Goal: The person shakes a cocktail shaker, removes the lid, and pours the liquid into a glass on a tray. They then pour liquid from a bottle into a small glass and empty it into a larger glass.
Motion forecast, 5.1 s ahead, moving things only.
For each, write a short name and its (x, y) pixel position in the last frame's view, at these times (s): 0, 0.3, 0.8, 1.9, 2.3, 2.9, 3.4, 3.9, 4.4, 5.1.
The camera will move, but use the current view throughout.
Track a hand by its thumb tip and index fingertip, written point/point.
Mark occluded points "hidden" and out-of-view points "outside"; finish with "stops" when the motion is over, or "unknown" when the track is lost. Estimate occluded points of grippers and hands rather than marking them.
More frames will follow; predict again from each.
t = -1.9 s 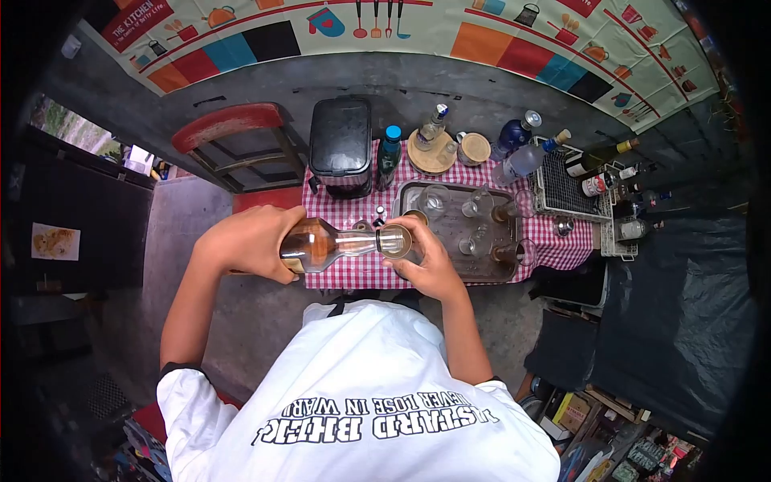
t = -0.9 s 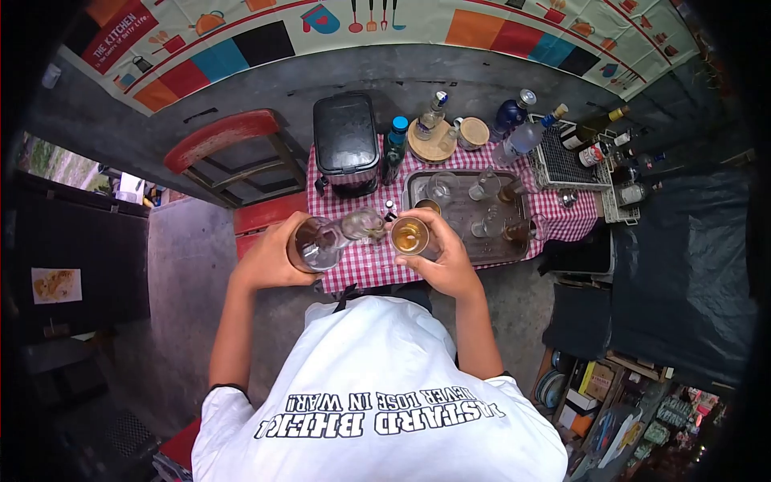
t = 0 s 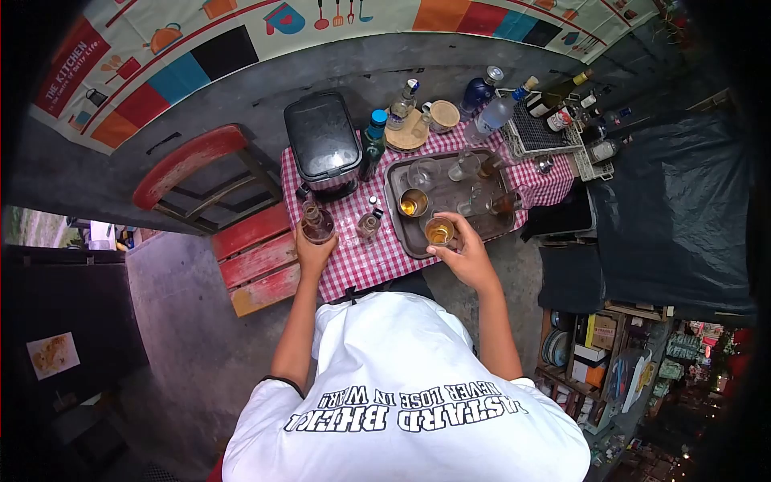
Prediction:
small clear shot glass: (441, 233) (434, 229) (437, 211) (422, 198) (415, 198) (428, 197) (427, 216) (417, 223) (415, 230) (433, 206)
left hand: (333, 235)/(308, 217) (342, 229)/(315, 209) (344, 235)/(311, 217) (372, 278)/(351, 258) (373, 275)/(351, 258) (370, 274)/(346, 260) (343, 255)/(299, 242) (346, 237)/(308, 217) (344, 234)/(317, 216) (353, 245)/(324, 219)
right hand: (428, 250)/(436, 218) (423, 245)/(429, 214) (428, 230)/(433, 199) (427, 211)/(417, 192) (422, 210)/(413, 193) (433, 212)/(420, 187) (421, 235)/(417, 205) (408, 239)/(410, 209) (407, 245)/(412, 214) (426, 225)/(428, 188)

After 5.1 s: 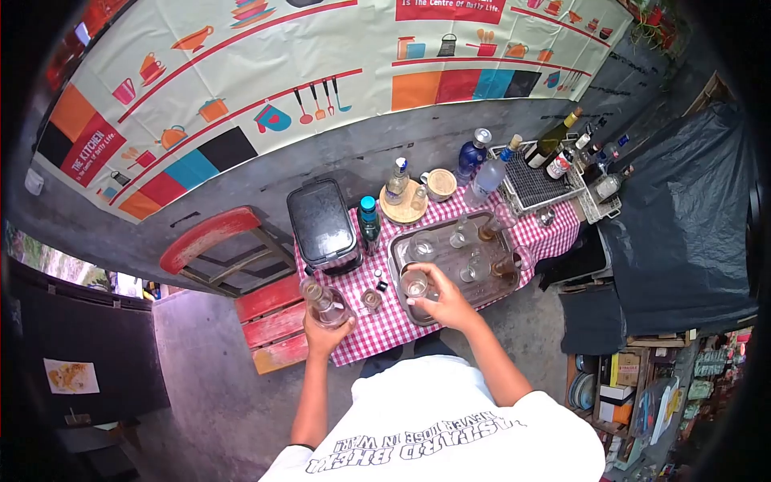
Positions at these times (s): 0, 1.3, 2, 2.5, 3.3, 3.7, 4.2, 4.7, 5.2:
clear glass bottle of amber liquor: (326, 306) (394, 291) (382, 299) (388, 305) (404, 310) (404, 308) (395, 304) (374, 305) (347, 308)
small clear shot glass: (417, 286) (462, 250) (446, 262) (449, 270) (459, 274) (458, 271) (452, 268) (436, 270) (413, 278)
left hand: (352, 320)/(326, 297) (391, 324)/(373, 275) (374, 335)/(357, 290) (374, 345)/(362, 304) (396, 348)/(378, 314) (396, 347)/(376, 313) (385, 343)/(368, 305) (364, 340)/(345, 303) (330, 345)/(314, 307)
right hand: (410, 303)/(411, 270) (467, 273)/(454, 237) (450, 281)/(436, 247) (453, 290)/(438, 258) (463, 291)/(450, 261) (461, 292)/(449, 259) (454, 288)/(442, 255) (439, 290)/(428, 255) (414, 301)/(406, 263)

